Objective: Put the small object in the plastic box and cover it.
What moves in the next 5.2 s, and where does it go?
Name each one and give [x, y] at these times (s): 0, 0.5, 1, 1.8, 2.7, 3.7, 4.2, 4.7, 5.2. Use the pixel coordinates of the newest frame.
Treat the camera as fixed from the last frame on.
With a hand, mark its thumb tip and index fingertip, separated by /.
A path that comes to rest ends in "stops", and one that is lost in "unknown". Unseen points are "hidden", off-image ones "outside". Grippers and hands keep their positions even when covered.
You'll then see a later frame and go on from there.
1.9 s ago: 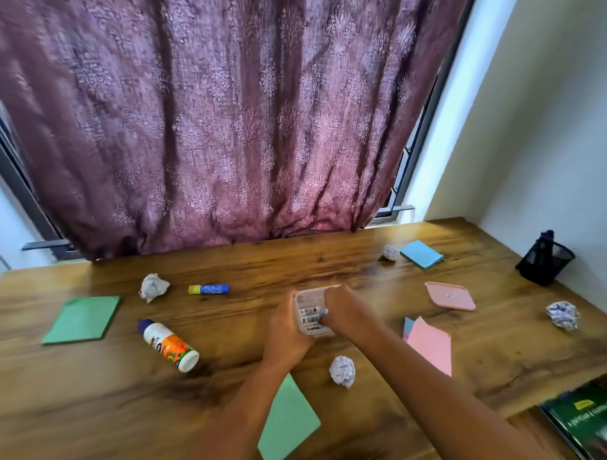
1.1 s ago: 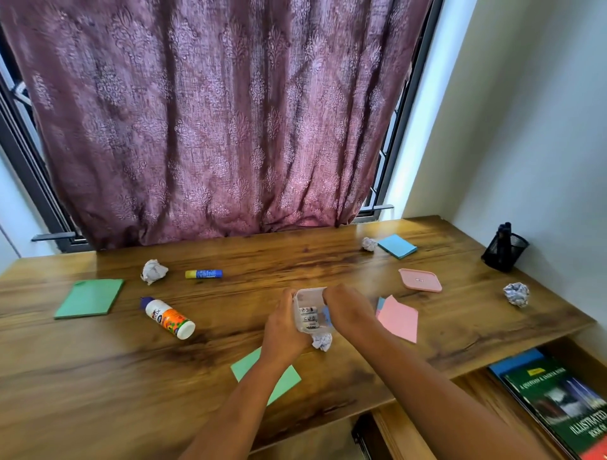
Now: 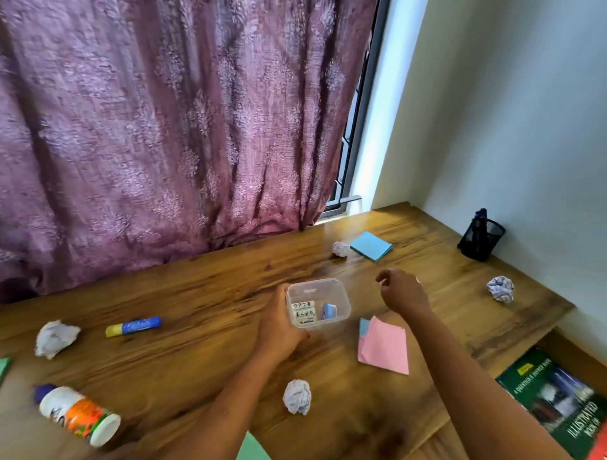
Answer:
clear plastic box: [319, 304] [329, 295] [330, 297] [317, 313] [318, 315] [322, 327] stops
pink plastic lid: [403, 290] [390, 283] [386, 285] [319, 292] [320, 293] [326, 304] stops
small blue object: [329, 310] [340, 305] [342, 308] hidden hidden hidden hidden hidden hidden
left hand: [317, 331]/[302, 292] [329, 324]/[317, 285] [322, 322]/[313, 281] [308, 295]/[306, 285] [308, 298]/[307, 287] [308, 278]/[305, 299] [307, 279]/[308, 299] [303, 287]/[303, 291] [305, 291]/[304, 291]
right hand: [387, 286]/[376, 280] [393, 299]/[391, 266] [365, 287]/[378, 272] [307, 314]/[315, 268] [304, 312]/[318, 270] [336, 278]/[342, 303] [337, 279]/[338, 291] [344, 307]/[343, 308] [345, 311]/[339, 306]

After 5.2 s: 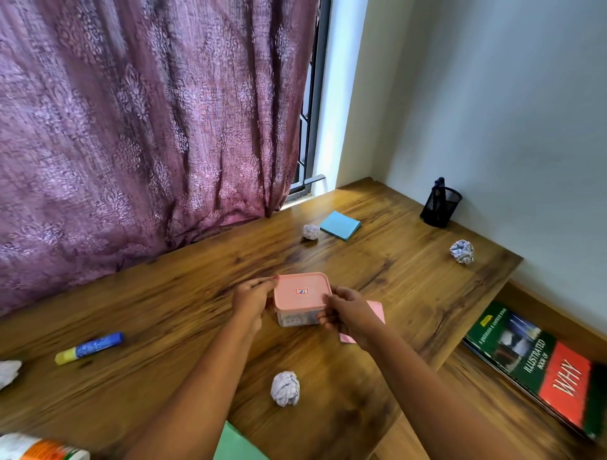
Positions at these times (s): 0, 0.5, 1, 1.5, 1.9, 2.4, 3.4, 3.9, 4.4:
clear plastic box: [302, 316] [383, 345] outside outside outside outside outside outside hidden
pink plastic lid: [303, 291] [388, 319] outside outside outside outside outside hidden hidden
wooden drawer with books: [488, 398] [488, 398] [488, 398] [488, 398] [488, 398] [488, 398] outside [549, 406] [478, 363]
left hand: [280, 281]/[279, 281] [348, 303]/[349, 303] [496, 459]/[489, 454] [466, 458]/[458, 452] [459, 452]/[450, 447] outside outside outside/[478, 434] [414, 407]/[388, 365]
right hand: [324, 296]/[317, 291] [415, 322]/[409, 311] outside/[563, 459] outside/[512, 433] outside/[506, 427] outside outside [553, 408]/[518, 377] [469, 338]/[447, 295]

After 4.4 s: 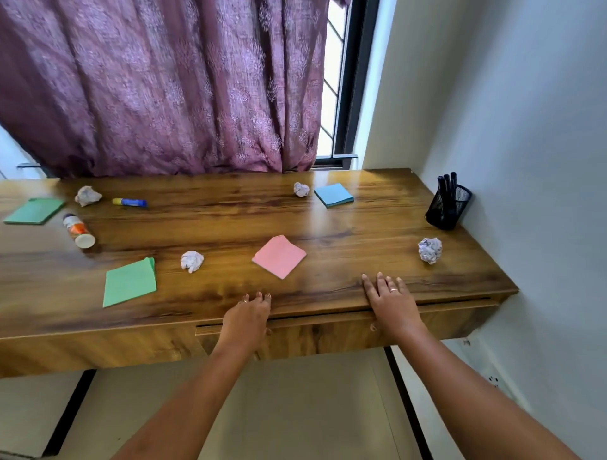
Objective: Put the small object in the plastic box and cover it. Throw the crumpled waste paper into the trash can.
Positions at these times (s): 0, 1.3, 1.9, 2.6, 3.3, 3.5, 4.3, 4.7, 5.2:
crumpled paper ball with writing: [430, 250] hidden [378, 221] [242, 233] [187, 228] [171, 226] [102, 201] [101, 204] [97, 186]
small crumpled paper ball: [301, 190] [301, 190] [307, 188] [191, 209] [82, 230] [60, 221] hidden hidden [73, 191]
crumpled white paper ball: [192, 261] [192, 261] [192, 261] [192, 261] [170, 245] [147, 211] [98, 181] [98, 184] [96, 162]
crumpled white paper ball: [87, 196] [87, 196] [87, 196] [87, 196] [87, 196] [87, 196] [87, 196] [90, 193] [85, 173]
left hand: [268, 324]/[268, 287] [349, 240]/[345, 237] [311, 197]/[306, 182] [200, 210]/[200, 205] [95, 228]/[93, 221] [74, 219]/[72, 213] [68, 193]/[68, 190] [85, 192]/[86, 189] [83, 177]/[87, 172]
right hand: [373, 319]/[367, 269] [414, 245]/[420, 237] [371, 215]/[373, 213] [228, 235]/[230, 226] [162, 253]/[173, 245] [135, 217]/[151, 217] [80, 180]/[94, 185] [78, 182]/[94, 189] [84, 161]/[77, 174]

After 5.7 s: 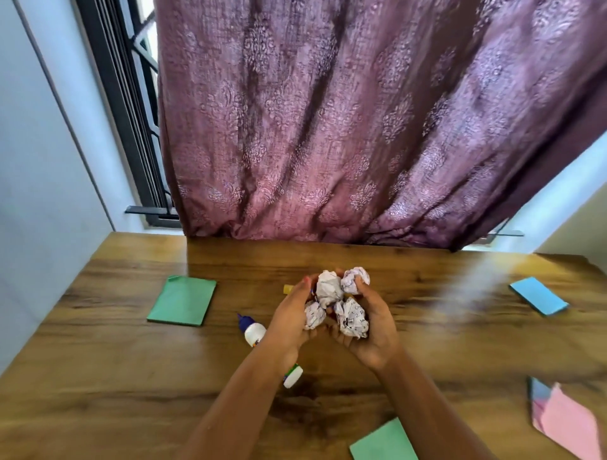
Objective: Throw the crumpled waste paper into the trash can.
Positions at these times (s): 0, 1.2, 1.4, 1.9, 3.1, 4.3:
crumpled paper ball with writing: [351, 318] hidden hidden outside outside hidden
small crumpled paper ball: [314, 315] outside outside outside outside hidden
crumpled white paper ball: [355, 280] outside hidden outside outside hidden
crumpled white paper ball: [328, 287] outside outside outside hidden hidden
left hand: [308, 278]/[325, 281] outside outside outside outside outside
right hand: [350, 279]/[330, 275] outside unknown

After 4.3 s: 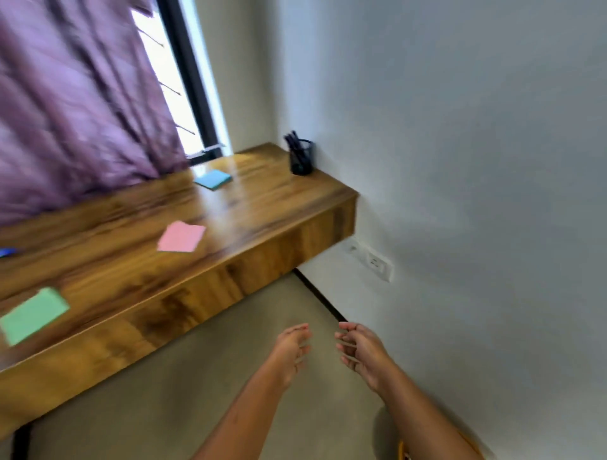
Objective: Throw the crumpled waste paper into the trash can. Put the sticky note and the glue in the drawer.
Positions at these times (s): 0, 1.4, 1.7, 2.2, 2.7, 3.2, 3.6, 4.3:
wooden drawer: [76, 365] outside outside outside outside outside outside outside
left hand: [307, 334]/[312, 327] outside outside outside outside outside outside outside
right hand: [345, 339]/[338, 329] [78, 369]/[76, 378] [85, 365]/[76, 373] [120, 381]/[138, 382] outside/[29, 426] outside outside outside

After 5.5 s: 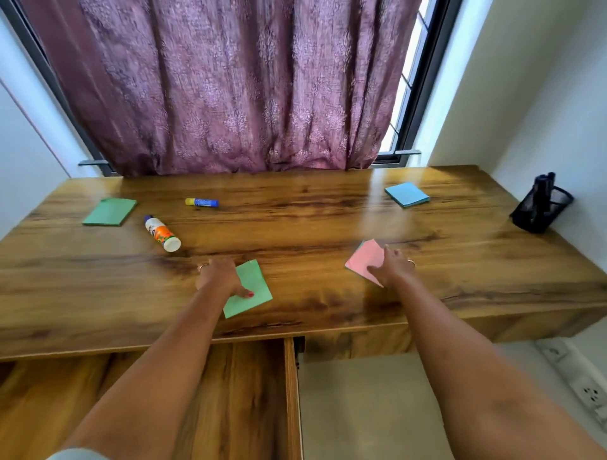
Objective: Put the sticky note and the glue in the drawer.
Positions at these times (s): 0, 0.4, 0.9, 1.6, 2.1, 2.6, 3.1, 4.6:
green sticky note pad: [246, 288] [251, 292] [239, 313] [187, 346] [161, 444] outside outside outside
pink and blue sticky note pad: [367, 262] [356, 275] [310, 301] [276, 312] [239, 441] outside outside outside
left hand: [255, 298]/[226, 268] [258, 295]/[239, 268] [221, 299]/[229, 290] [159, 355]/[167, 340] [130, 457]/[141, 439] outside outside outside
right hand: [368, 265]/[388, 245] [351, 281]/[383, 255] [329, 305]/[353, 289] [272, 332]/[310, 310] [250, 442]/[257, 429] outside outside outside

